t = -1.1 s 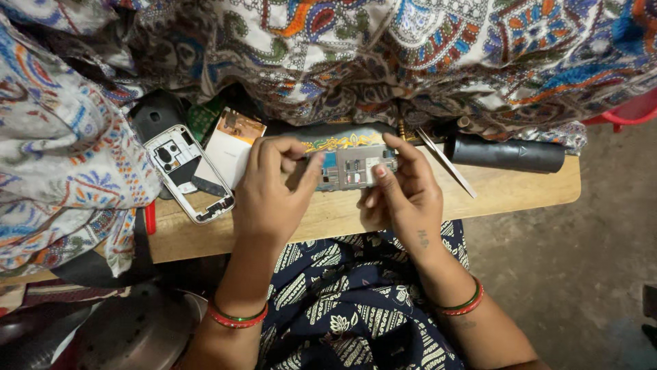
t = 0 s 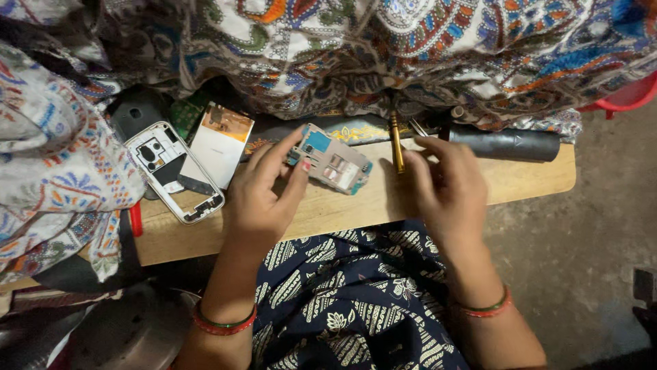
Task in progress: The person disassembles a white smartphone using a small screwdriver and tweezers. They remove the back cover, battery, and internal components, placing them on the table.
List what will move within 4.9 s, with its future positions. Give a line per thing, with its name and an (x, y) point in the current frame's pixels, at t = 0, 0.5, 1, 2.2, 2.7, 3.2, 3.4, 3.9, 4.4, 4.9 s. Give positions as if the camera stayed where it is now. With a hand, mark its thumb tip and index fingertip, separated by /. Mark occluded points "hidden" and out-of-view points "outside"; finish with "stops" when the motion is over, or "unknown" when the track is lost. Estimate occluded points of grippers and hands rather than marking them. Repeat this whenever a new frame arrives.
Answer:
red toothbrush: (135, 216) (135, 216) (135, 216) (55, 212) (18, 223) (96, 232) (163, 240) (217, 263) (247, 208) (409, 161)
white phone midframe: (174, 172) (174, 172) (174, 172) (187, 178) (203, 201) (204, 232) stops
black phone back cover: (143, 118) (143, 118) (143, 118) (155, 134) (176, 178) stops
phone display panel with orange strip: (217, 147) (217, 147) (217, 147) (226, 151) (234, 159) stops
paisley patterned cloth: (64, 154) (64, 154) (64, 154) (64, 154) (64, 154) (64, 154) (64, 154) (64, 154) (38, 134) (10, 125)
left hand: (305, 168)/(298, 133) (303, 160)/(298, 127) (305, 158)/(296, 132) (32, 263)/(26, 252) outside (133, 276)/(120, 268) (193, 309)/(194, 300) (142, 258)/(149, 214) (76, 187)/(70, 184) (104, 201)/(89, 182)
right hand: (411, 157)/(421, 141) (436, 155)/(450, 138) (436, 160)/(440, 152) (345, 199)/(345, 178) (349, 198)/(350, 176) (343, 214)/(333, 198) (264, 242)/(238, 226) (228, 276)/(201, 237) (254, 260)/(233, 208) (413, 176)/(408, 152)

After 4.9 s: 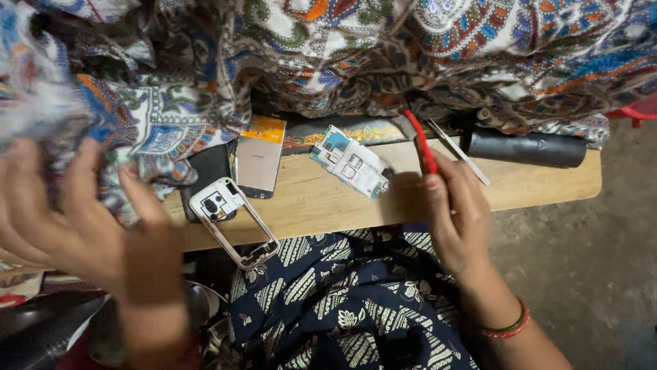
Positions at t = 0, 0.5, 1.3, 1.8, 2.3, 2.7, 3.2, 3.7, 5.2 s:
phone body with exposed circuit board: (352, 162) (356, 157) (347, 153) (341, 152) (341, 152) (341, 154) (342, 156) stops
red toothbrush: (429, 161) (422, 158) (412, 164) stops
paisley patterned cloth: (56, 113) (84, 157) stops
small SIM card: hidden hidden hidden hidden hidden hidden (340, 167) (343, 171) (350, 192)
left hand: (133, 191)/(121, 172) (359, 194)/(332, 147) (346, 192)/(325, 132) (348, 197)/(323, 131) (349, 198)/(322, 132) (351, 198)/(322, 133) (347, 193)/(323, 135) (338, 197)/(324, 139) (342, 191)/(341, 184)
right hand: (432, 177)/(428, 153) (420, 169)/(428, 150) (348, 193)/(344, 163) (334, 200)/(337, 161) (342, 196)/(343, 167) (341, 196)/(345, 163) (351, 190)/(351, 173) (342, 186)/(344, 171) (362, 192)/(352, 184)

